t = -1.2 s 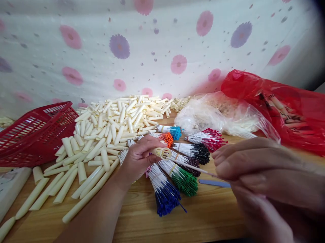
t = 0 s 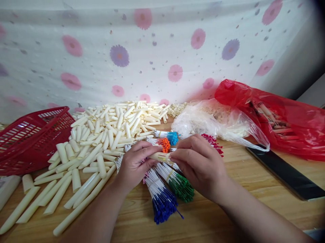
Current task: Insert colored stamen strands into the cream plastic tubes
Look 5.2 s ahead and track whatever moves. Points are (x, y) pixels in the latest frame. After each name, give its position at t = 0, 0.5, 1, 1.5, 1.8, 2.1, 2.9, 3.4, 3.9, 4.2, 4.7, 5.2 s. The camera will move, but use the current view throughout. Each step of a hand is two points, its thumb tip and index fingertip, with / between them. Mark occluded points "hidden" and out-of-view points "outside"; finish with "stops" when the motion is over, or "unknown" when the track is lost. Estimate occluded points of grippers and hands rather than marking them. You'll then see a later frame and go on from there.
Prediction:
slotted cream plastic tube: (160, 157) (162, 157) (160, 159) (164, 154) (162, 149) (161, 147) (145, 138) (135, 132) (137, 134) (139, 135) (146, 136) (152, 147)
left hand: (159, 159)/(162, 148) (156, 156)/(162, 147) (163, 163)/(167, 151) (156, 154)/(161, 146) (152, 151)/(158, 143) (152, 150)/(156, 141) (146, 144)/(145, 134) (138, 139)/(140, 135) (139, 140)/(142, 136) (140, 140)/(142, 136) (145, 145)/(148, 135) (152, 156)/(159, 149)
right hand: (176, 157)/(172, 159) (173, 157)/(170, 161) (176, 159)/(169, 160) (175, 152)/(174, 157) (172, 148)/(172, 153) (168, 147)/(170, 149) (173, 145)/(169, 141) (164, 152)/(162, 153) (146, 149)/(148, 147) (143, 146)/(146, 147) (163, 147)/(163, 150) (166, 151)/(165, 153)

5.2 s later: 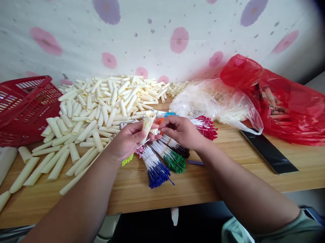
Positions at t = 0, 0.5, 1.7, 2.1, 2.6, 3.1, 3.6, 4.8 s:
slotted cream plastic tube: (148, 124) (141, 123) (142, 126) (141, 128) (140, 124) (154, 125) (155, 125) (156, 132)
small cream plastic cap piece: (154, 132) (151, 128) (155, 132) (154, 133) (151, 126) hidden hidden hidden
purple-tipped stamen strand: (150, 139) (149, 137) (151, 147) (150, 147) (159, 135) (193, 112) (185, 121) (171, 132)
left hand: (147, 133)/(155, 127) (140, 130)/(152, 124) (141, 132)/(155, 126) (140, 131)/(155, 126) (142, 129)/(151, 122) (156, 131)/(156, 121) (156, 131)/(156, 121) (155, 134)/(159, 123)
right hand: (162, 130)/(161, 131) (159, 131)/(156, 122) (163, 127)/(160, 122) (161, 132)/(162, 126) (171, 119)/(176, 120) (232, 98)/(239, 99) (206, 125)/(213, 126) (176, 136)/(178, 139)

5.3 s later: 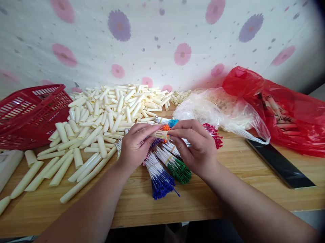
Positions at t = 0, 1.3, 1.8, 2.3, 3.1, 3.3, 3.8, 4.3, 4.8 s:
slotted cream plastic tube: (160, 134) (160, 130) (159, 131) (157, 137) (160, 141) (159, 138) (152, 128) (157, 136) (158, 135)
small cream plastic cap piece: hidden hidden hidden hidden hidden hidden (161, 127) (168, 136) (167, 137)
blue-purple tweezers: (201, 170) (201, 170) (201, 170) (201, 170) (202, 146) (202, 141) (184, 126) (172, 120) (175, 122)
left hand: (154, 135)/(161, 126) (150, 134)/(158, 124) (160, 137)/(161, 125) (160, 146)/(162, 132) (162, 152)/(165, 138) (161, 147)/(163, 134) (157, 137)/(157, 127) (161, 144)/(165, 133) (159, 145)/(163, 136)
right hand: (173, 137)/(169, 136) (171, 131)/(168, 132) (174, 132)/(170, 130) (198, 137)/(195, 137) (215, 158)/(212, 156) (205, 140)/(203, 127) (182, 115)/(176, 114) (168, 127)/(171, 113) (163, 128)/(164, 135)

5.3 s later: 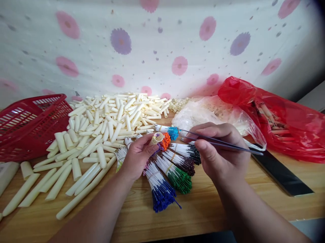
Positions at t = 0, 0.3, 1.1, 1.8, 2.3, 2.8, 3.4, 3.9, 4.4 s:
slotted cream plastic tube: (156, 139) (155, 139) (160, 146) (158, 149) (161, 148) (160, 148) (161, 145) (161, 147) (150, 135)
blue-purple tweezers: (221, 142) (216, 154) (199, 161) (216, 168) (204, 169) (203, 174) (201, 158) (197, 168) hidden
left hand: (159, 146)/(157, 135) (158, 146)/(156, 135) (161, 150)/(161, 139) (163, 154)/(162, 142) (162, 154)/(162, 142) (162, 153)/(162, 141) (161, 147)/(161, 137) (163, 153)/(163, 142) (154, 145)/(153, 134)
right hand: (198, 143)/(204, 136) (186, 152)/(190, 147) (175, 156)/(174, 156) (184, 158)/(183, 165) (177, 160)/(177, 160) (178, 160)/(177, 162) (179, 148)/(179, 152) (178, 157)/(176, 160) unknown

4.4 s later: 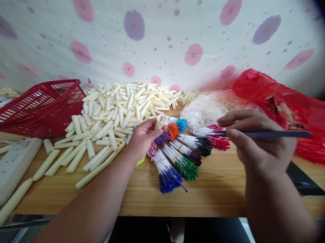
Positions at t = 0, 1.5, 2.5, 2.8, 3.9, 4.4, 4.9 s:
slotted cream plastic tube: (160, 122) (145, 115) (159, 123) (173, 136) (153, 122) (153, 120) (162, 130)
small cream plastic cap piece: hidden (152, 118) hidden hidden (161, 121) (162, 120) hidden
orange-tipped stamen strand: hidden hidden hidden hidden (165, 132) (168, 129) (198, 144)
left hand: (164, 131)/(163, 121) (152, 125)/(150, 117) (163, 131)/(163, 123) (169, 139)/(175, 132) (160, 126)/(160, 118) (160, 126)/(160, 118) (165, 132)/(165, 122)

